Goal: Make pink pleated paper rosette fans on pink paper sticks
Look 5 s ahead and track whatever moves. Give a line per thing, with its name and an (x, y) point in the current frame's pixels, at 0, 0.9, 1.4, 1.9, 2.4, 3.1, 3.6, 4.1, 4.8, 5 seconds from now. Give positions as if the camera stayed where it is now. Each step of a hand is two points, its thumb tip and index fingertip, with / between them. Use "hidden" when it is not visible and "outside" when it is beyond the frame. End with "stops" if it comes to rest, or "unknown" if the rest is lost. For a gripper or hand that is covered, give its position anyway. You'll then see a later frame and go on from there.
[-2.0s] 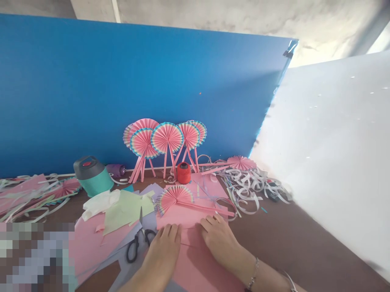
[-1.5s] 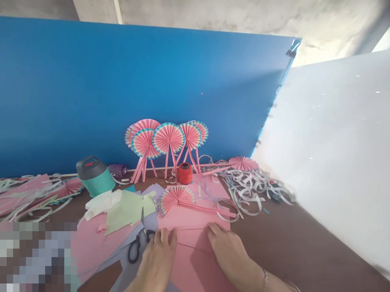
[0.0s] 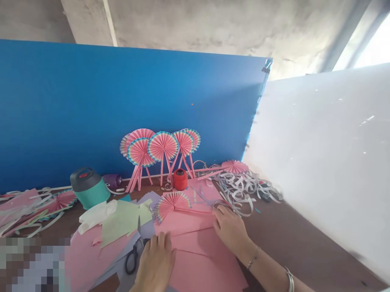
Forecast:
thin white tape roll: (221, 208) (228, 201) (208, 194) (181, 212) (183, 207) (193, 199) (186, 207) (192, 206) (183, 214) (182, 215)
pink paper stick: (189, 231) (188, 224) (180, 235) stops
left hand: (165, 248)/(169, 234) (166, 240)/(171, 227) (173, 233)/(181, 224) (179, 208)/(173, 206) (178, 211)/(178, 216) (168, 208)/(167, 201) (181, 221)/(183, 217) (146, 200)/(140, 194) (173, 212)/(173, 200) (172, 212)/(174, 203)
right hand: (219, 217)/(215, 218) (231, 206)/(221, 192) (219, 199)/(214, 193) (187, 222)/(181, 216) (189, 220)/(186, 224) (206, 196)/(206, 205) (198, 201)/(199, 211) (202, 203)/(204, 207) (189, 221)/(186, 227) (188, 229)/(185, 234)

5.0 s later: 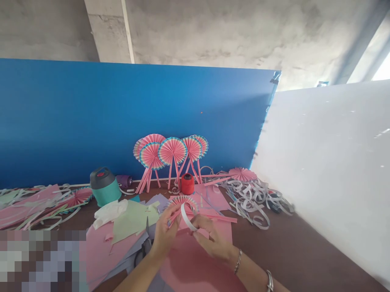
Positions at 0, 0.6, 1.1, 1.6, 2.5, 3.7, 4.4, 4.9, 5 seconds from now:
thin white tape roll: (190, 217) (194, 222) (198, 224) (200, 226) (200, 223) (198, 211) (200, 210) (220, 191) (211, 194)
left hand: (180, 215)/(181, 206) (180, 216)/(185, 211) (184, 223)/(188, 220) (186, 223)/(187, 222) (185, 223)/(185, 223) (180, 214)/(180, 217) (181, 215)/(181, 217) unknown
right hand: (195, 233)/(191, 237) (202, 236)/(201, 238) (210, 219)/(210, 222) (211, 219)/(210, 221) (210, 215)/(206, 216) (199, 217)/(203, 230) (201, 218)/(207, 229) (220, 200)/(215, 196) (218, 204)/(214, 193)

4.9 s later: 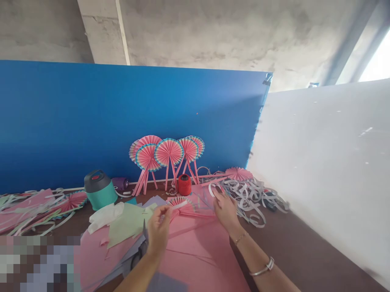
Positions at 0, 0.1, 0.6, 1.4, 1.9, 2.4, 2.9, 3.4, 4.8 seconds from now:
pink pleated paper fan with handle: (179, 204) (179, 204) (179, 204) (186, 207) (194, 219) (193, 221) (189, 224) (181, 213) (185, 211)
thin white tape roll: (216, 191) (208, 194) stops
short white tape strip: (185, 212) (185, 212) (188, 214) (180, 209) (207, 192) (207, 207) (200, 211) (198, 199) (187, 218)
right hand: (216, 200)/(212, 196) (215, 204)/(211, 193) (199, 210)/(199, 217) (211, 202)/(204, 191) (208, 206)/(205, 202) (197, 225)/(197, 208) (193, 228)/(189, 210) (195, 226)/(198, 204) (193, 220)/(194, 231)

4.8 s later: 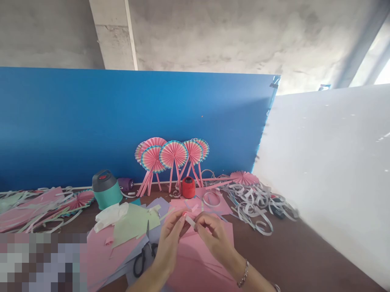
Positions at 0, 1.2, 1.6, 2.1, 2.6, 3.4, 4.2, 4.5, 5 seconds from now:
pink pleated paper fan with handle: (190, 214) (189, 214) (189, 214) (191, 213) (191, 216) (192, 216) (186, 210) (192, 212) (185, 200)
short white tape strip: (191, 221) (190, 221) (189, 221) (190, 220) (191, 221) hidden (186, 216) (190, 215) (184, 202)
left hand: (184, 218)/(188, 213) (185, 217)/(189, 214) (184, 217)/(186, 213) (185, 218)/(186, 215) (188, 223)/(188, 216) (191, 226)/(192, 218) (176, 212)/(180, 208) (183, 207)/(185, 203) (179, 196)/(181, 195)
right hand: (197, 224)/(198, 235) (195, 223)/(196, 234) (194, 221)/(193, 234) (198, 221)/(195, 229) (199, 223)/(197, 232) (200, 222)/(198, 231) (211, 209)/(211, 201) (188, 219)/(194, 192) (188, 204)/(183, 201)

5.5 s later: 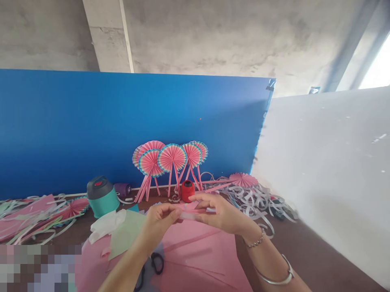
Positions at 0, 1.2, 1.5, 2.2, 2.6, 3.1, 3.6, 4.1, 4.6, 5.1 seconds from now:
short white tape strip: (190, 217) (185, 209) hidden hidden hidden hidden hidden hidden hidden hidden
left hand: (182, 209)/(183, 216) (183, 214)/(187, 205) (184, 217)/(190, 208) (185, 220)/(191, 217) (185, 223)/(190, 222) (185, 220)/(189, 219) stops
right hand: (195, 217)/(189, 201) (193, 211)/(187, 215) (189, 212)/(188, 221) (190, 216)/(192, 224) (191, 218)/(190, 227) (190, 217)/(187, 223) (191, 217)/(186, 224) (192, 218)/(189, 225) (191, 216)/(189, 224) (191, 215)/(188, 222)

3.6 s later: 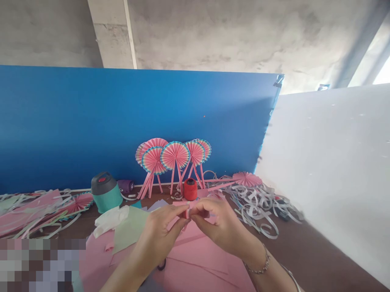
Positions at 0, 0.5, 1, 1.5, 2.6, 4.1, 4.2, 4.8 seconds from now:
pink pleated paper fan with handle: (188, 213) (188, 213) (188, 212) (188, 212) (185, 197) (180, 192) stops
left hand: (187, 217)/(191, 213) (187, 217)/(192, 214) (188, 218)/(192, 215) (187, 216)/(192, 216) (173, 203)/(175, 194) (167, 198)/(170, 191) stops
right hand: (194, 215)/(189, 222) (194, 216)/(192, 223) (194, 214)/(192, 222) (194, 212)/(191, 220) (200, 195)/(202, 195) (185, 242)/(180, 241) (186, 245)/(180, 245) (185, 256)/(179, 245)

